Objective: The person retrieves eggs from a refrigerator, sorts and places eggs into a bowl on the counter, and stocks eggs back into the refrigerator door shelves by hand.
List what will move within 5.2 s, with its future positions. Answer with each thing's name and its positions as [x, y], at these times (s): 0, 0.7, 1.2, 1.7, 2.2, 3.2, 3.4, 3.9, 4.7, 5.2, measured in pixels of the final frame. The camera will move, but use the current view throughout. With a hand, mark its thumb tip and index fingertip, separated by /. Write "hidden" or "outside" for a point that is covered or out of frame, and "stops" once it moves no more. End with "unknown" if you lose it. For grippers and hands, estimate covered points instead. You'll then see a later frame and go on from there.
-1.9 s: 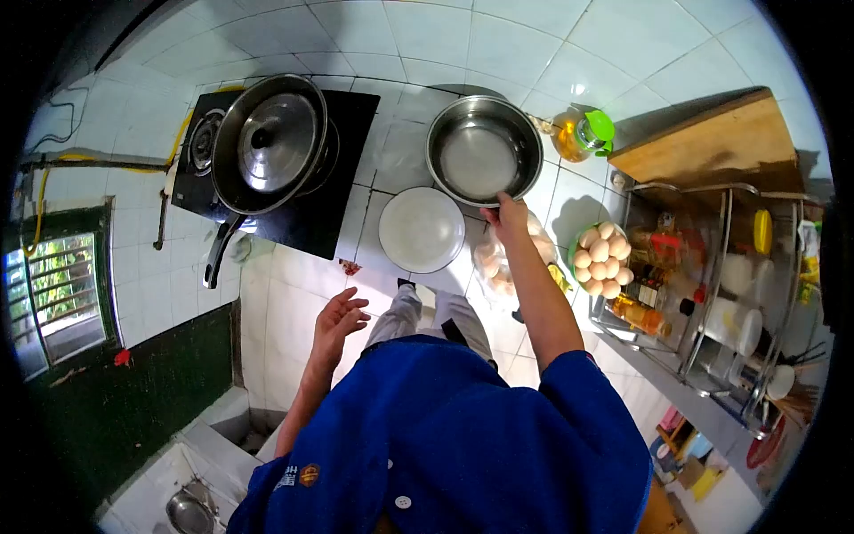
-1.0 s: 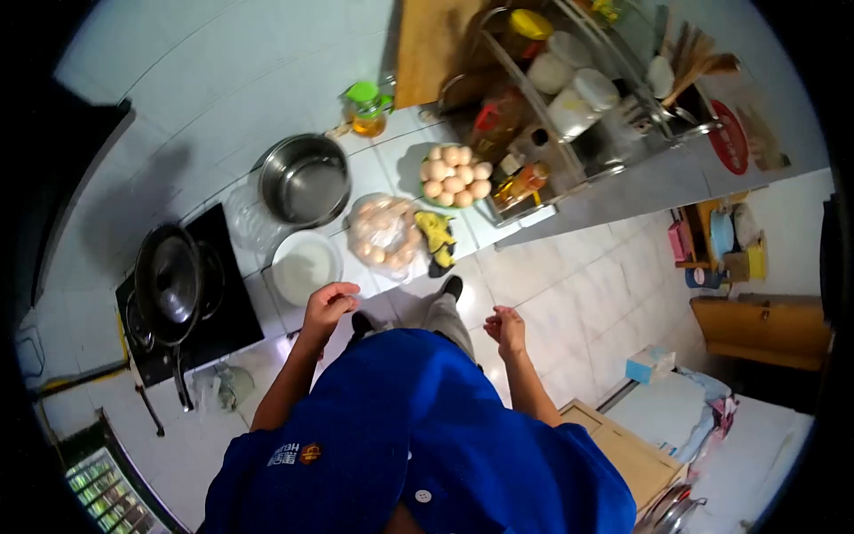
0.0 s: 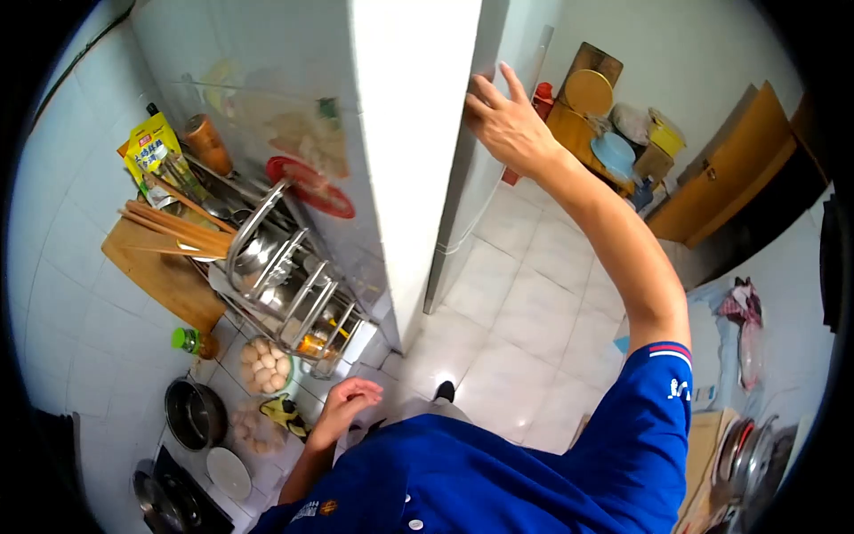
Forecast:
refrigerator door: [496, 113] [511, 93] [620, 112] [611, 107] stops
light brown egg: hidden hidden hidden [558, 8] [554, 8] [597, 119] [598, 126] [597, 118] [599, 139] [602, 133]
light brown egg: hidden hidden hidden hidden [568, 17] [568, 17] [564, 17] [587, 15] [602, 167] [601, 159]
light brown egg: hidden hidden hidden hidden hidden hidden hidden [591, 8] [571, 15] [576, 4]
left hand: [371, 399]/[376, 390] [466, 322]/[474, 309] [561, 132]/[559, 127] [557, 6]/outside [556, 11]/[551, 5] [575, 9]/[563, 5] [574, 13]/[562, 10] [584, 17]/[580, 12] [573, 11]/[565, 4] [575, 3]/outside
right hand: [484, 128]/[482, 125] [496, 115]/[500, 114] [637, 165]/[641, 158] [653, 173]/[659, 154] [651, 176]/[659, 157] [604, 118]/[588, 110] [602, 125]/[589, 118] [608, 116]/[586, 110] [613, 137]/[593, 131] [618, 133]/[593, 121]

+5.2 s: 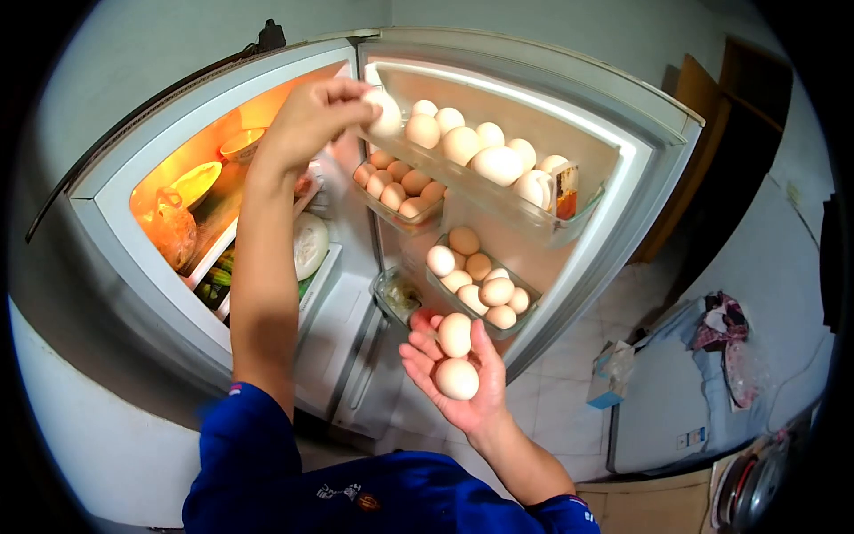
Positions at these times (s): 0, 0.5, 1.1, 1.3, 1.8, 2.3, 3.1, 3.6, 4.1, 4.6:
light brown egg: [455, 335] [480, 346] [485, 365] [482, 361] [476, 361] [485, 379] [482, 380] [395, 470] outside outside
light brown egg: [456, 379] [477, 389] [480, 405] [476, 401] [475, 400] [484, 416] [485, 416] [428, 486] outside outside
light brown egg: [380, 112] [450, 359] [454, 377] [451, 374] [448, 376] [458, 394] [455, 397] [396, 495] outside outside
pale egg: [422, 131] [422, 131] [422, 131] [419, 127] [369, 189] [399, 108] [348, 144] outside outside hidden
light brown egg: hidden [460, 145] [460, 145] [460, 145] [460, 145] [425, 134] [395, 106] [352, 523] outside hidden
left hand: [372, 117]/[374, 101] [443, 349]/[448, 318] [435, 112]/[424, 112] [422, 100]/[416, 106] [347, 167]/[387, 166] [431, 130]/[409, 111] [386, 97]/[385, 109] outside/[347, 513] outside unknown
right hand: [484, 322]/[438, 321] [510, 336]/[466, 330] [511, 355]/[468, 348] [506, 353]/[466, 344] [501, 350]/[460, 347] [508, 366]/[470, 366] [504, 367]/[467, 369] [402, 449]/[378, 471] outside outside

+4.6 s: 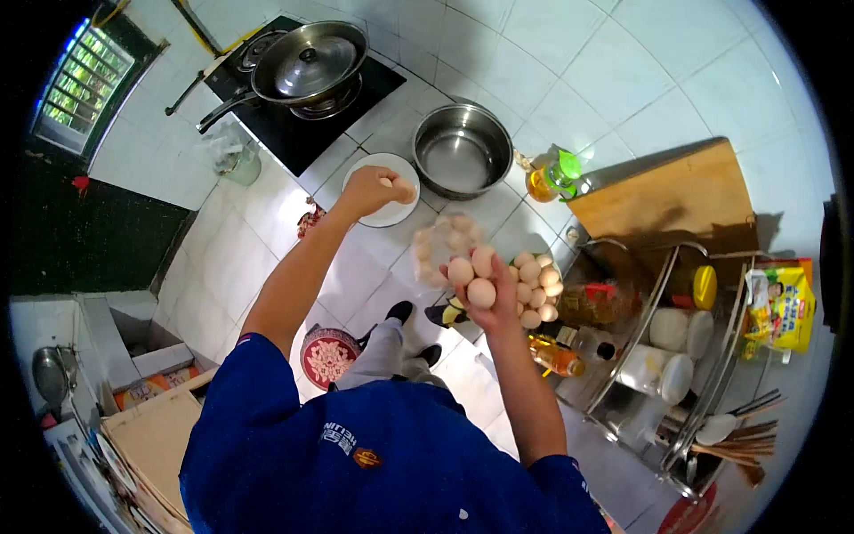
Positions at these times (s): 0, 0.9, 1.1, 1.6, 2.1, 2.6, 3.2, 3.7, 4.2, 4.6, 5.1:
light brown egg: [484, 260] [431, 176] [446, 163] [413, 177] [401, 188] [400, 187] [401, 187] [401, 187] [394, 187] [393, 180] [393, 177]
light brown egg: [482, 292] [429, 204] [443, 189] [412, 202] [400, 212] [399, 210] [400, 209] [399, 210] [395, 210] hidden hidden
light brown egg: [460, 271] [413, 191] [428, 176] [396, 192] [387, 201] [386, 201] [387, 199] [386, 200] [378, 195] [369, 198] hidden
pale egg: [386, 183] [372, 182] [377, 154] [377, 166] [377, 176] [377, 186] [371, 190] hidden hidden hidden [361, 181]
light brown egg: [403, 191] [378, 189] [389, 164] [380, 184] [378, 188] [378, 189] [382, 189] [382, 189] hidden hidden hidden
left hand: [407, 197]/[395, 185] [378, 190]/[374, 182] [387, 163]/[384, 160] [377, 184]/[374, 181] [378, 195]/[374, 186] [381, 191]/[377, 182] [375, 193]/[371, 181] [370, 200]/[374, 181] [377, 198]/[382, 182] [368, 204]/[372, 190] [372, 207]/[378, 194]
right hand: [499, 255]/[472, 251] [449, 176]/[422, 175] [464, 163]/[439, 160] [426, 177]/[405, 179] [411, 188]/[395, 190] [409, 186]/[394, 190] [410, 185]/[397, 190] [410, 186]/[396, 189] [404, 186]/[391, 191] [385, 183]/[395, 185] [388, 188]/[403, 183]

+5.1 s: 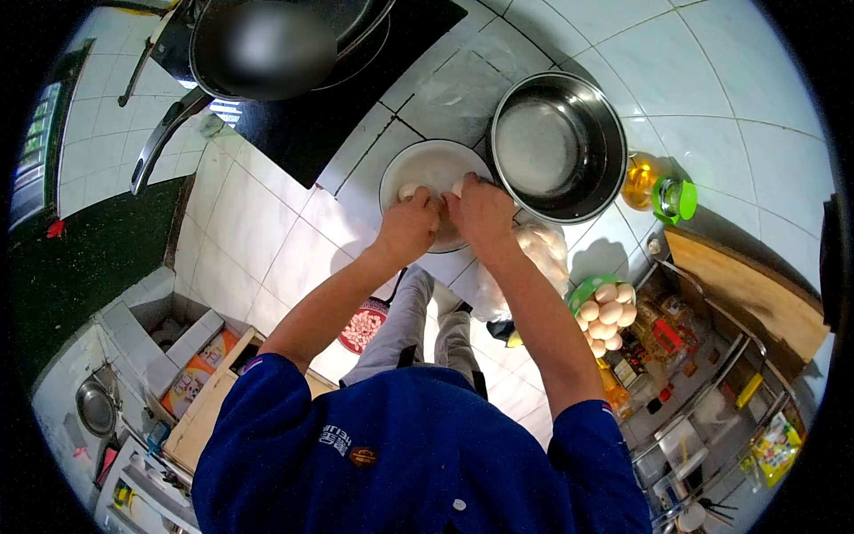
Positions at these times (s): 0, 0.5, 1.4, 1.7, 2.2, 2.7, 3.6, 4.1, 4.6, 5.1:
left hand: [427, 228]/[435, 208] [428, 227]/[429, 212] [440, 207]/[437, 177] [441, 204]/[443, 179] [436, 197]/[436, 182] [439, 209]/[437, 195] outside outside outside outside
right hand: [451, 198]/[471, 189] [449, 196]/[468, 190] [466, 236]/[473, 233] [461, 240]/[466, 236] [461, 240]/[462, 235] [473, 292]/[478, 278] [537, 517]/[539, 513] outside/[542, 532] outside outside

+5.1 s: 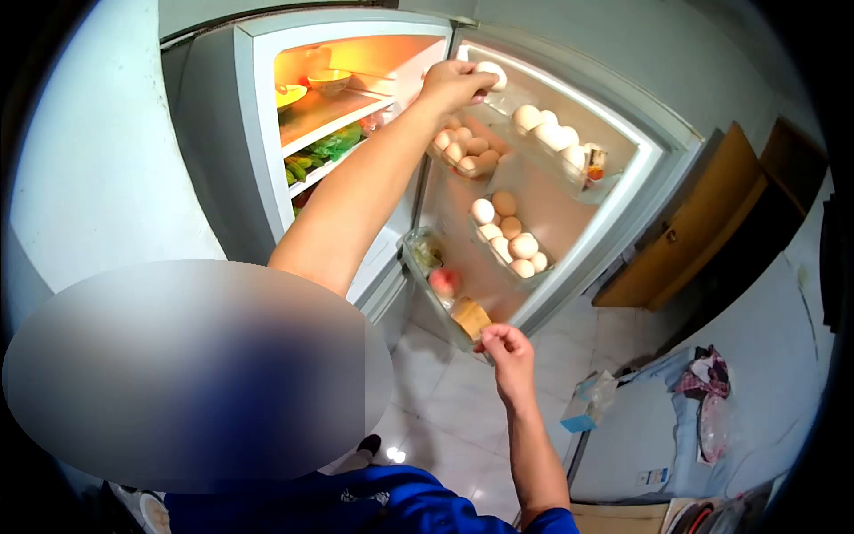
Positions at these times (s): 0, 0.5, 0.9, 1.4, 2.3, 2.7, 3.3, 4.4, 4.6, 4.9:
pale egg: [490, 76] [365, 363] [200, 508] [146, 512] stops
left hand: [497, 79]/[491, 77] [353, 373]/[363, 352] [197, 511]/[197, 507] [147, 513]/[141, 512] [140, 507]/[140, 505] [173, 501]/[174, 498] [183, 505]/[182, 501] [210, 491]/[201, 483] [194, 490]/[189, 483] [194, 482]/[194, 478]
right hand: [487, 333]/[483, 333] [399, 389]/[396, 388] [292, 482]/[293, 483] [196, 503]/[199, 503] [185, 513]/[188, 513] [198, 517]/[200, 517] [198, 509]/[199, 509] [202, 484]/[196, 474] [202, 479]/[196, 469] [208, 478]/[203, 470]

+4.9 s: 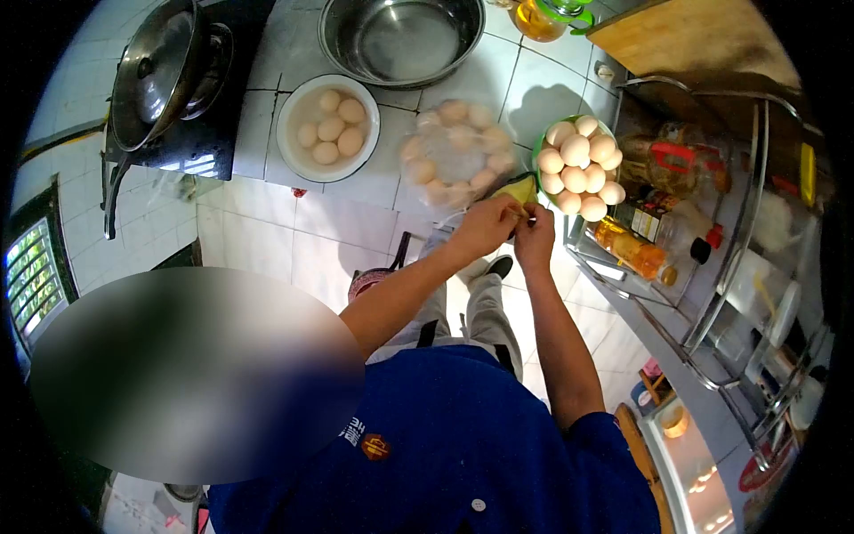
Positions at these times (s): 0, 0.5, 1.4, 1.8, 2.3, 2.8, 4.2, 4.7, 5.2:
cream egg: hidden hidden [500, 163] [506, 171] [540, 188] [607, 214] [559, 249] [611, 358] [641, 503]
cream egg: hidden hidden hidden hidden hidden [551, 227] [538, 281] [588, 387] [623, 512]
white egg: hidden hidden hidden hidden hidden hidden hidden [596, 324] [646, 519]
left hand: [513, 218]/[515, 209] [455, 152]/[476, 135] [460, 179]/[471, 153] [487, 162]/[494, 151] [481, 161]/[475, 143] [541, 244]/[543, 204] [490, 139]/[487, 104] [586, 321]/[606, 282] [634, 529]/[660, 506]
right hand: [518, 218]/[526, 204] [467, 204]/[464, 190] [490, 163]/[503, 151] [499, 168]/[509, 158] [565, 181]/[529, 175] [645, 227]/[596, 181] [588, 241]/[545, 238] [644, 357]/[602, 335] [645, 512]/[653, 491]

